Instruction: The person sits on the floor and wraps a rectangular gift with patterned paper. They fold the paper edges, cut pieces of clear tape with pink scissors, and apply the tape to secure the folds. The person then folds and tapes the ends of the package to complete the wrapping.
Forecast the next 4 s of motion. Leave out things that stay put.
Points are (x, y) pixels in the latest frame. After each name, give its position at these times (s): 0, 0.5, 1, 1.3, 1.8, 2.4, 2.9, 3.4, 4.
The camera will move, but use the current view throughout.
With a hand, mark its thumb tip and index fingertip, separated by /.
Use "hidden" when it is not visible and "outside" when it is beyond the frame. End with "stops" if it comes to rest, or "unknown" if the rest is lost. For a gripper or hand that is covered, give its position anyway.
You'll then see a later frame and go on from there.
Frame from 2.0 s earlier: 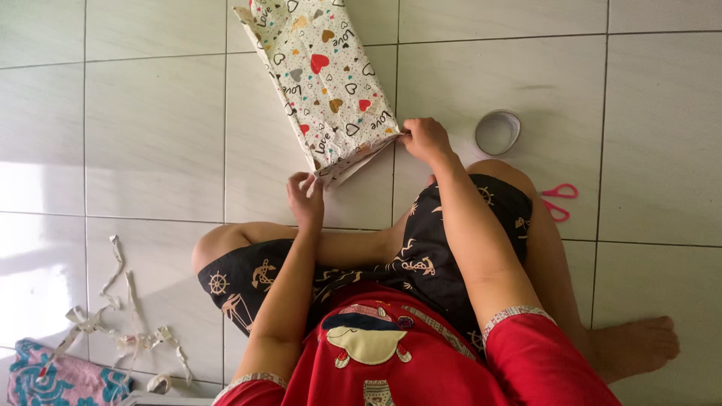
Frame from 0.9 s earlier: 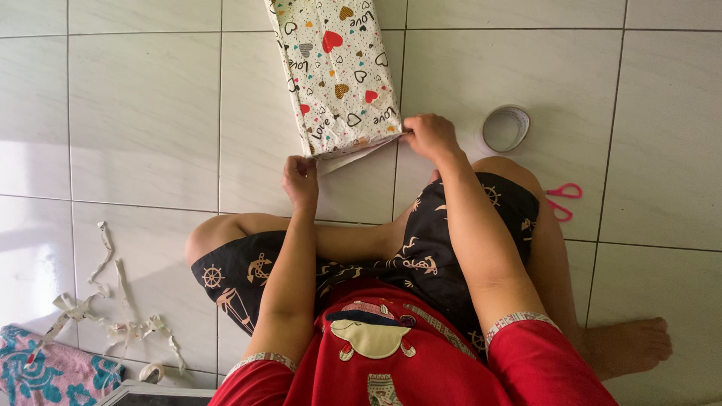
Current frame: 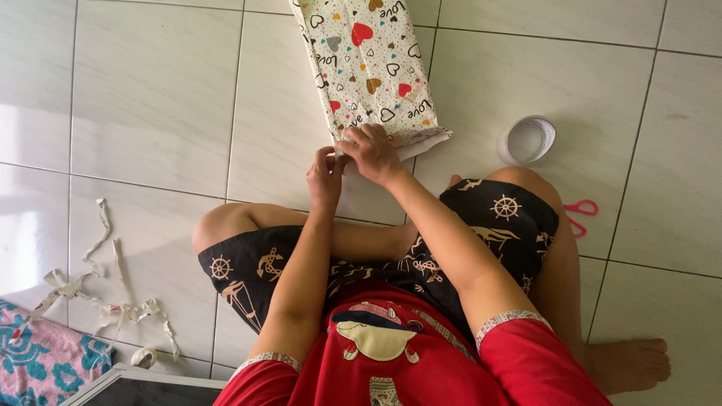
gift wrapped in heart-patterned paper: (365, 59) (369, 57) (367, 56) (374, 59) (379, 60) (383, 60) (387, 62) (390, 61) (392, 55)
left hand: (343, 157)/(334, 151) (339, 157)/(338, 155) (340, 158)/(335, 158) (350, 156)/(343, 141) (367, 172)/(349, 152) (350, 161)/(350, 157) (350, 155)/(339, 150) (349, 154)/(342, 151) (371, 154)/(358, 135)
right hand: (347, 143)/(338, 145) (347, 153)/(343, 146) (383, 171)/(374, 155) (377, 160)/(387, 165) (372, 149)/(377, 147) (362, 153)/(370, 140) (362, 145)/(369, 133) (368, 141)/(368, 134) (377, 137)/(368, 129)

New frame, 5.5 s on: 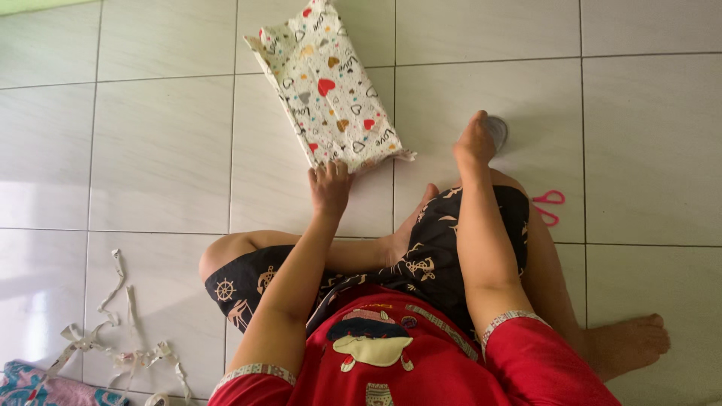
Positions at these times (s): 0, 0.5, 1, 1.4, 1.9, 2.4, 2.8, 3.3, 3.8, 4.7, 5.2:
gift wrapped in heart-patterned paper: (328, 96) (319, 122) (299, 139) stops
roll of clear tape: (492, 134) (397, 179) (355, 220) (354, 223) (356, 217) (354, 248) (356, 277) (339, 300) (351, 302) (363, 307) (362, 309)
pink scissors: (543, 205) (543, 205) (543, 205) (543, 205) (543, 205) (543, 205) (543, 205) (551, 188) (559, 189) (408, 274) (401, 271)
left hand: (352, 176)/(336, 161) (347, 205)/(324, 180) (354, 230)/(347, 182) (369, 240)/(365, 229) (359, 226)/(354, 220) (351, 231)/(349, 222) (350, 244)/(349, 240) (330, 262)/(332, 260) (356, 258)/(356, 255) (367, 263)/(371, 258) (365, 264)/(370, 259)
right hand: (466, 131)/(478, 112) (409, 208)/(411, 176) (393, 240)/(388, 191) (399, 239)/(381, 191) (368, 260)/(373, 216) (357, 255)/(367, 254) (361, 280)/(372, 279) (556, 182)/(553, 170) (566, 196)/(569, 179) (440, 281)/(412, 264) (430, 276)/(407, 264)

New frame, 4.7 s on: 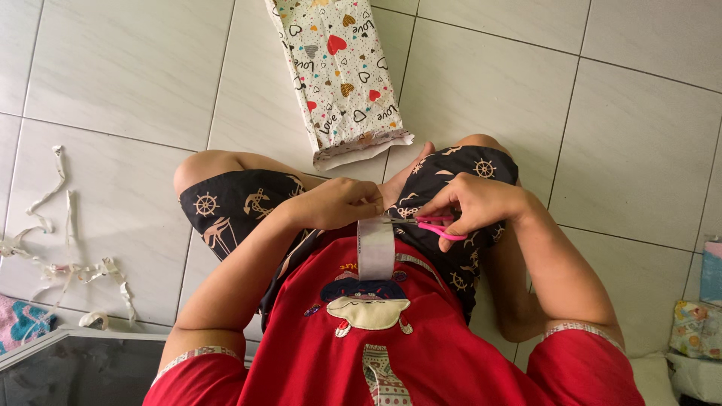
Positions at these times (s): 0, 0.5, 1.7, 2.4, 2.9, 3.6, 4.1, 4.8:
pink scissors: (426, 223) (419, 220) (416, 218) (405, 256) (395, 241) (429, 231) (411, 220) (411, 219)
left hand: (377, 210)/(377, 207) (375, 211)/(375, 207) (380, 208)/(379, 206) (373, 233)/(383, 172) (370, 220)/(378, 168) (376, 239)/(383, 154) (376, 239)/(378, 149) (376, 240)/(376, 150)
right hand: (446, 237)/(417, 218) (436, 231)/(411, 218) (446, 231)/(415, 214) (395, 285)/(395, 245) (383, 259)/(387, 245) (433, 266)/(421, 222) (426, 253)/(413, 222) (433, 250)/(415, 221)

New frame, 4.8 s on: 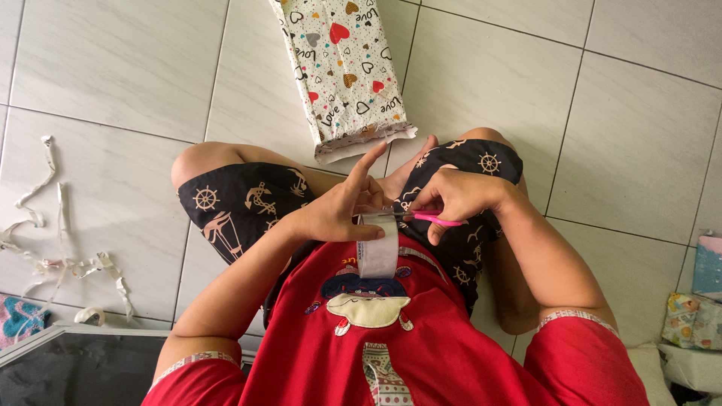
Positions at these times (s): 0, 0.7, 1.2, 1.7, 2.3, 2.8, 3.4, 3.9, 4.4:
roll of clear tape: (378, 247) (378, 246) (379, 247) (378, 247) (370, 245) (368, 242) (449, 106) (458, 122) (458, 122)
pink scissors: (415, 215) (415, 213) (410, 214) (405, 212) (545, 112) (526, 166) stops
left hand: (378, 236)/(380, 143) (378, 235)/(379, 142) (380, 236)/(382, 143) (381, 237)/(377, 138) (366, 237)/(341, 138) (361, 229)/(326, 138) (282, 157)/(286, 112) (347, 163)/(332, 117) (351, 139)/(310, 96)
right hand: (434, 246)/(416, 216) (431, 242)/(412, 212) (427, 247)/(407, 213) (417, 242)/(402, 214) (518, 136)/(572, 103) (481, 140)/(473, 147) (441, 124)/(446, 120) (374, 166)/(369, 152) (405, 126)/(419, 107)

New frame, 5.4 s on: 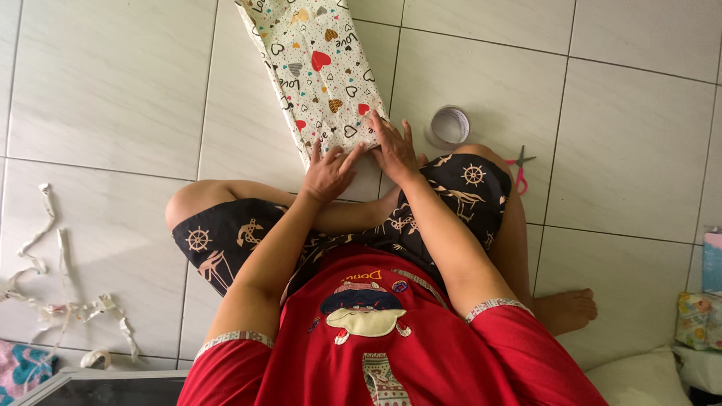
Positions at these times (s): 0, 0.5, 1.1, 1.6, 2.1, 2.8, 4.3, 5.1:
gift wrapped in heart-patterned paper: (322, 76) (328, 75) (336, 73) (335, 76) (329, 79) (332, 82) (326, 82) (324, 86)
left hand: (352, 172)/(360, 144) (334, 164)/(347, 137) (345, 163)/(347, 128) (357, 156)/(344, 116) (355, 157)/(343, 115) (353, 158)/(342, 118) (353, 159)/(342, 125) (304, 170)/(348, 181)
right hand: (373, 150)/(376, 111) (369, 155)/(375, 112) (375, 147)/(370, 117) (407, 137)/(412, 131) (367, 155)/(366, 154) (365, 154)/(372, 151) (369, 154)/(377, 131) (365, 177)/(354, 170)

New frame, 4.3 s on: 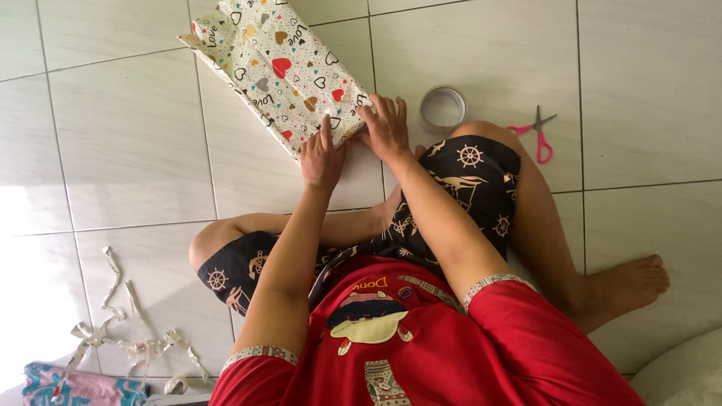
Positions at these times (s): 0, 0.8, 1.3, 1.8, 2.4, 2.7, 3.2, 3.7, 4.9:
gift wrapped in heart-patterned paper: (287, 79) (276, 87) (271, 89) (279, 88) (284, 84) (283, 82) (291, 76) (284, 70) (289, 69)
left hand: (347, 144)/(323, 115) (282, 174)/(333, 172) (317, 164)/(283, 157) (324, 175)/(320, 174) (321, 175)/(315, 166) (312, 170)/(312, 169) (308, 170)/(316, 162) (316, 161)/(323, 152) (318, 165)/(326, 153)
right hand: (361, 135)/(360, 110) (344, 164)/(336, 160) (362, 127)/(361, 124) (358, 140)/(356, 137) (357, 144)/(354, 140) (355, 146)/(352, 141) (347, 165)/(346, 161) (347, 145)/(346, 141) (341, 139)/(359, 126)

